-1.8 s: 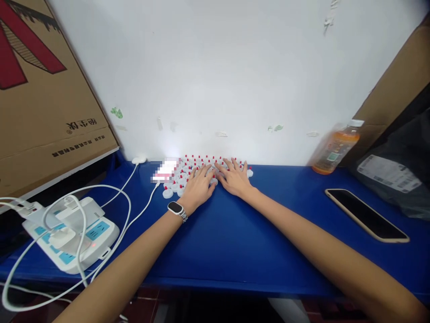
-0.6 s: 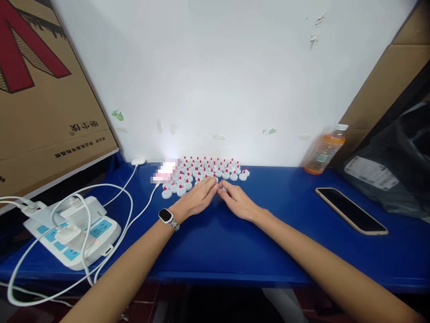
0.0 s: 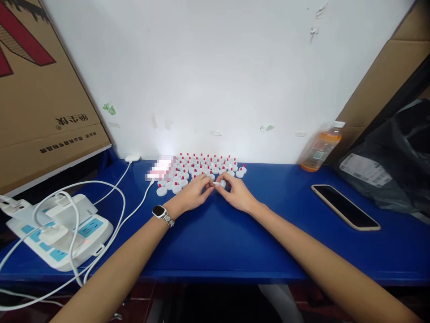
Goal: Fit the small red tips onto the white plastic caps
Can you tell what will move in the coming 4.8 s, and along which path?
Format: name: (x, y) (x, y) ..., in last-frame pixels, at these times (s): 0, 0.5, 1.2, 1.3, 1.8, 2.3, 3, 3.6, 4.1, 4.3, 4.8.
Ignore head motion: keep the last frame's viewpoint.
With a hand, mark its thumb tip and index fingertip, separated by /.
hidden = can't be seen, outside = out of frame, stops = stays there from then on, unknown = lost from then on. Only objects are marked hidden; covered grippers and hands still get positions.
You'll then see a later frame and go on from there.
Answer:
white plastic cap: hidden (210, 177) (204, 174) (207, 176) (207, 175) (204, 194) (206, 200) stops
white plastic cap: hidden hidden hidden hidden hidden hidden (199, 173) (204, 177) (201, 177) (203, 177) (198, 184)
small red tip: hidden hidden (207, 167) hidden hidden hidden (209, 187) stops
left hand: (213, 188)/(212, 191) (213, 195)/(213, 189) (209, 179)/(206, 170) (212, 181)/(210, 177) (211, 182)/(211, 177) (210, 201)/(209, 193) (204, 178)/(201, 168) (208, 184)/(208, 176) (208, 183)/(207, 176) (209, 184)/(211, 177) (203, 188)/(204, 182)
right hand: (217, 186)/(217, 185) (222, 186)/(221, 187) (209, 169)/(211, 173) (212, 169)/(215, 175) (209, 168)/(217, 181) (212, 180)/(214, 184) (202, 166)/(204, 171) (210, 167)/(218, 181) (209, 167)/(216, 181) (207, 170)/(211, 183) (214, 176)/(215, 183)

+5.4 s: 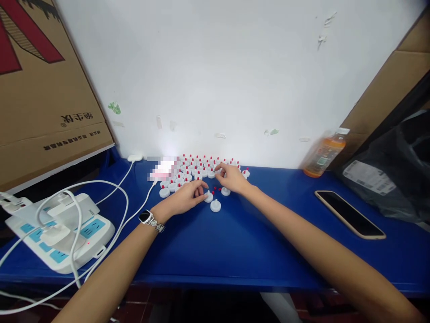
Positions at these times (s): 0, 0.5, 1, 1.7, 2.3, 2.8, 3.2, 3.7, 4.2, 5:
white plastic cap: (211, 174) (209, 174) (206, 178) (217, 188) (220, 198) stops
white plastic cap: hidden hidden hidden hidden hidden (219, 173) (219, 172) (208, 175) (200, 172) (201, 176)
left hand: (210, 195)/(210, 191) (211, 183)/(210, 171) (210, 183)/(211, 176) (221, 192)/(215, 183) (205, 181)/(204, 184) (216, 208)/(210, 198) (213, 193)/(207, 191) (212, 184)/(210, 169) (204, 178)/(204, 168) (208, 182)/(202, 172)
right hand: (216, 175)/(214, 172) (214, 168)/(215, 172) (224, 166)/(229, 180) (219, 185)/(221, 187) (223, 196)/(220, 197) (224, 184)/(224, 186) (223, 168)/(221, 168) (212, 168)/(215, 175) (226, 162)/(232, 177) (205, 172)/(206, 174)

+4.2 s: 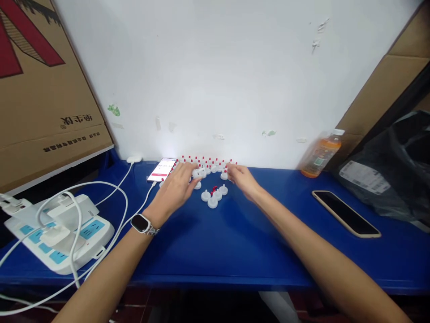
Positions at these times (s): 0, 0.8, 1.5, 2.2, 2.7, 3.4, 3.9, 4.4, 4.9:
white plastic cap: (198, 173) (199, 178) hidden hidden (219, 185) stops
white plastic cap: hidden hidden (197, 185) (207, 179) (196, 175) (196, 177) (202, 191) stops
white plastic cap: hidden hidden hidden hidden hidden hidden hidden (196, 174) (206, 181)
left hand: (202, 179)/(201, 170) (205, 183)/(200, 174) (199, 179)/(202, 177) (209, 185)/(210, 175) (200, 180)/(199, 172) (201, 185)/(199, 176) (193, 183)/(195, 186) (202, 181)/(198, 164) (209, 186)/(210, 177)
right hand: (223, 163)/(229, 178) (202, 173)/(204, 175) (209, 183)/(208, 178) (209, 174)/(214, 176) (217, 161)/(224, 177) (200, 175)/(200, 177) (198, 176)/(198, 176) (199, 170)/(202, 174) (209, 171)/(219, 184)

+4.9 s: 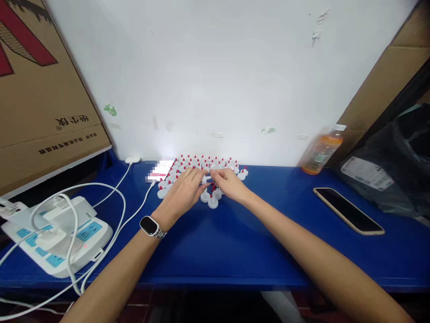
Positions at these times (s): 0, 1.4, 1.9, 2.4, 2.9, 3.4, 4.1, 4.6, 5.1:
white plastic cap: (205, 179) (200, 180) (209, 177) (210, 179) (210, 187) stops
white plastic cap: hidden hidden hidden hidden hidden (199, 172) (192, 171) (199, 176) (210, 180)
left hand: (209, 185)/(209, 176) (206, 185)/(204, 174) (206, 171)/(205, 181) (203, 166)/(205, 171) (204, 185)/(206, 186) (198, 180)/(198, 180) (200, 178)/(202, 168) (206, 183)/(203, 167) (202, 182)/(202, 179)
right hand: (208, 169)/(219, 182) (205, 177)/(205, 176) (211, 174)/(210, 177) (213, 176)/(209, 178) (212, 182)/(209, 186) (202, 170)/(201, 170) (221, 161)/(227, 175) (204, 172)/(204, 173) (209, 177)/(209, 178)

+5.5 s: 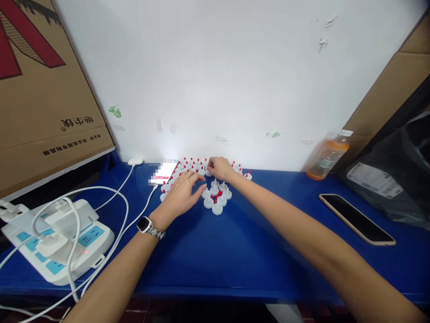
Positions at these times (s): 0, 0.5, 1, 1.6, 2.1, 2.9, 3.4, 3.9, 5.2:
white plastic cap: (208, 171) (211, 181) (212, 179) (205, 179) (204, 179) (224, 181) (222, 184) (215, 184) (215, 184)
left hand: (205, 185)/(205, 182) (216, 187)/(216, 179) (216, 186)/(215, 176) (211, 181)/(208, 180) (208, 185)/(209, 175) (218, 185)/(213, 186) (211, 182)/(209, 181) (205, 184)/(200, 187) (211, 185)/(211, 177)
right hand: (210, 167)/(209, 168) (215, 176)/(220, 184) (213, 171)/(224, 183) (217, 165)/(227, 181) (214, 177)/(214, 182) (227, 177)/(228, 179) (223, 180)/(223, 181) (212, 170)/(209, 171) (231, 161)/(236, 178)

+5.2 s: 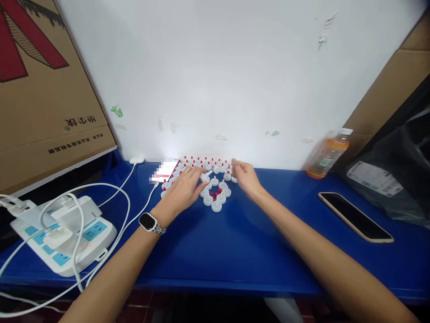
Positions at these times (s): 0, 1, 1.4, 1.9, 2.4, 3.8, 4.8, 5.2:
white plastic cap: (205, 177) (198, 187) (196, 188) hidden hidden hidden hidden hidden
white plastic cap: hidden (186, 189) (184, 186) (207, 179) (211, 180) (197, 194) hidden hidden
white plastic cap: hidden hidden hidden hidden hidden (168, 184) (204, 183) (201, 178)
left hand: (210, 183)/(211, 175) (185, 183)/(183, 183) (185, 185)/(182, 178) (211, 188)/(212, 173) (212, 186)/(212, 175) (176, 187)/(175, 186) (209, 187)/(210, 178) (204, 179)/(205, 184)
right hand: (229, 160)/(235, 177) (198, 182)/(198, 184) (184, 179)/(190, 182) (212, 170)/(218, 183) (214, 169)/(223, 184) (196, 190)/(196, 192) (208, 174)/(218, 185) (218, 166)/(227, 179)

